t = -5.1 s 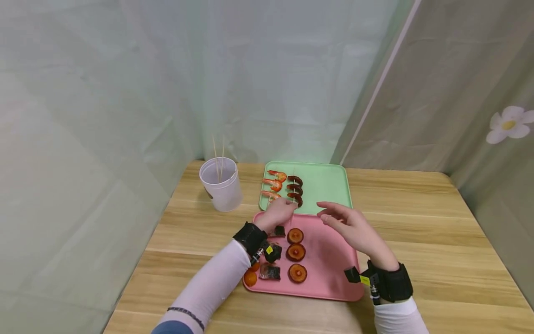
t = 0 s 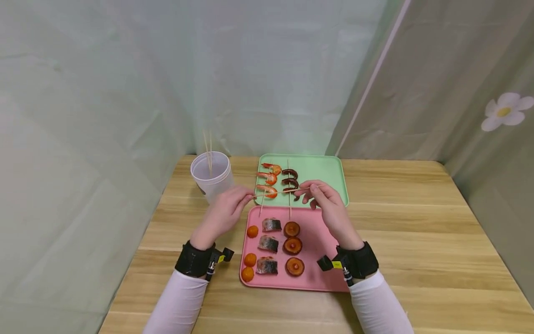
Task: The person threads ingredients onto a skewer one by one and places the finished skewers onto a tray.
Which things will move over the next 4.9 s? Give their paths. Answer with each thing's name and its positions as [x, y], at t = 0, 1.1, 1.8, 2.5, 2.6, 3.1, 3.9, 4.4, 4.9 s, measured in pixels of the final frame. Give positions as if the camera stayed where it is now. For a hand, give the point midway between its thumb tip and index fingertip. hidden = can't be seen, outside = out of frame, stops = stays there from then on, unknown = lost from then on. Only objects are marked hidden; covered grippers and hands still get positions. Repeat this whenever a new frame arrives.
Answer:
round brown mushroom: [295, 266] [295, 266] [293, 267] [310, 232] [316, 214] [324, 184] [320, 185] [317, 186] [309, 188]
left hand: [245, 198] [237, 197] [236, 198] [234, 198] [233, 198] [235, 199] [240, 204] stops
right hand: [297, 187] [287, 263] [286, 269] [299, 234] [303, 216] [313, 178] [312, 179] [310, 179] [300, 181]

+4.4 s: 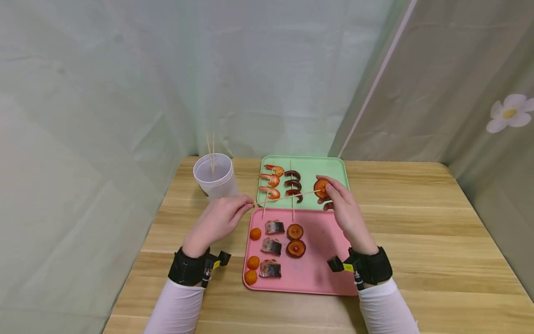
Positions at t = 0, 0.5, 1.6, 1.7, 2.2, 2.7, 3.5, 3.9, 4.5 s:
wooden skewer: [289, 196] [289, 196] [304, 196] [304, 196] [299, 193] [294, 185] [292, 185] stops
round brown mushroom: [321, 188] [313, 190] [280, 204] [280, 205] [276, 201] [270, 197] [268, 196] stops
round brown mushroom: [295, 249] [295, 249] [295, 249] [295, 249] [295, 249] [295, 249] [292, 249] [295, 252] [309, 241]
left hand: [244, 207] [244, 207] [262, 215] [262, 214] [258, 210] [250, 205] [249, 204] stops
right hand: [314, 181] [304, 183] [274, 206] [274, 205] [280, 202] [290, 227] [286, 248] [287, 250] [301, 244]

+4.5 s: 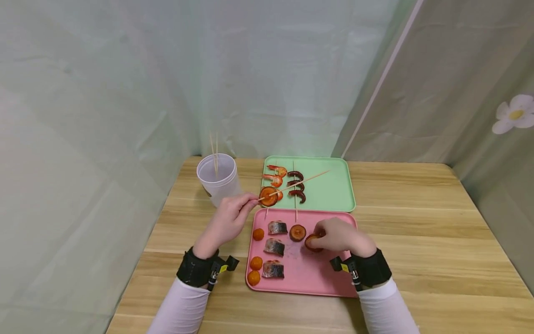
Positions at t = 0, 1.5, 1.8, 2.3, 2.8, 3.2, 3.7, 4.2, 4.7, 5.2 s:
wooden skewer: [293, 186] [305, 196] [304, 196] [305, 196] [304, 195] [307, 200] [307, 199] [304, 198] [298, 193] [298, 192]
round brown mushroom: [268, 196] [276, 203] [275, 204] [276, 205] [276, 203] [281, 206] [283, 206] [279, 204] [274, 200] [273, 200]
round brown mushroom: [313, 242] [342, 186] [341, 186] [337, 187] [325, 188] [304, 201] [302, 201] [299, 199] [294, 195] [292, 194]
left hand: [249, 203] [257, 211] [257, 210] [257, 211] [258, 210] [261, 211] [262, 211] [259, 209] [253, 205] [251, 204]
right hand: [304, 245] [335, 181] [337, 183] [331, 181] [319, 185] [299, 197] [296, 200] [300, 196] [293, 210] [287, 235]

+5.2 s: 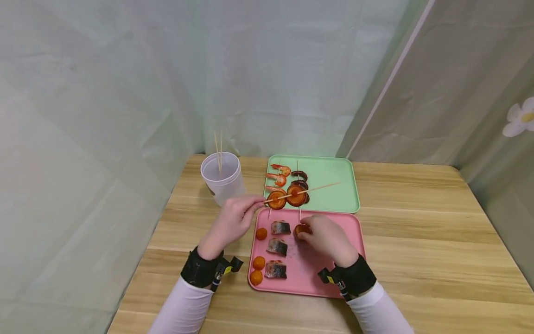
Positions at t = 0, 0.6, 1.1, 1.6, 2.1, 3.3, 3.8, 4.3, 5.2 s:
round brown mushroom: [301, 231] [300, 236] [303, 238] [317, 221] [350, 190] [344, 191] [342, 191] [335, 192] [330, 198]
right hand: [290, 235] [293, 238] [292, 241] [306, 224] [339, 185] [337, 182] [335, 183] [328, 184] [322, 194]

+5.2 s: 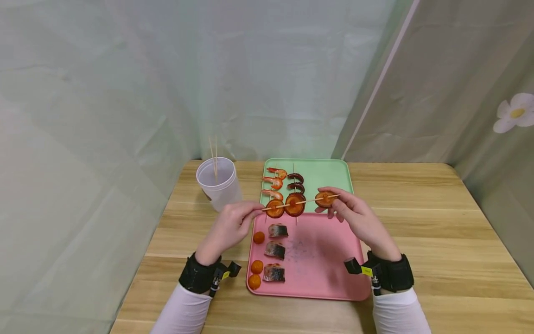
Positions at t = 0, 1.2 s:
wooden skewer: [303, 202] [302, 188]
round brown mushroom: [294, 205] [297, 192]
round brown mushroom: [325, 199] [322, 180]
right hand: [316, 195] [331, 181]

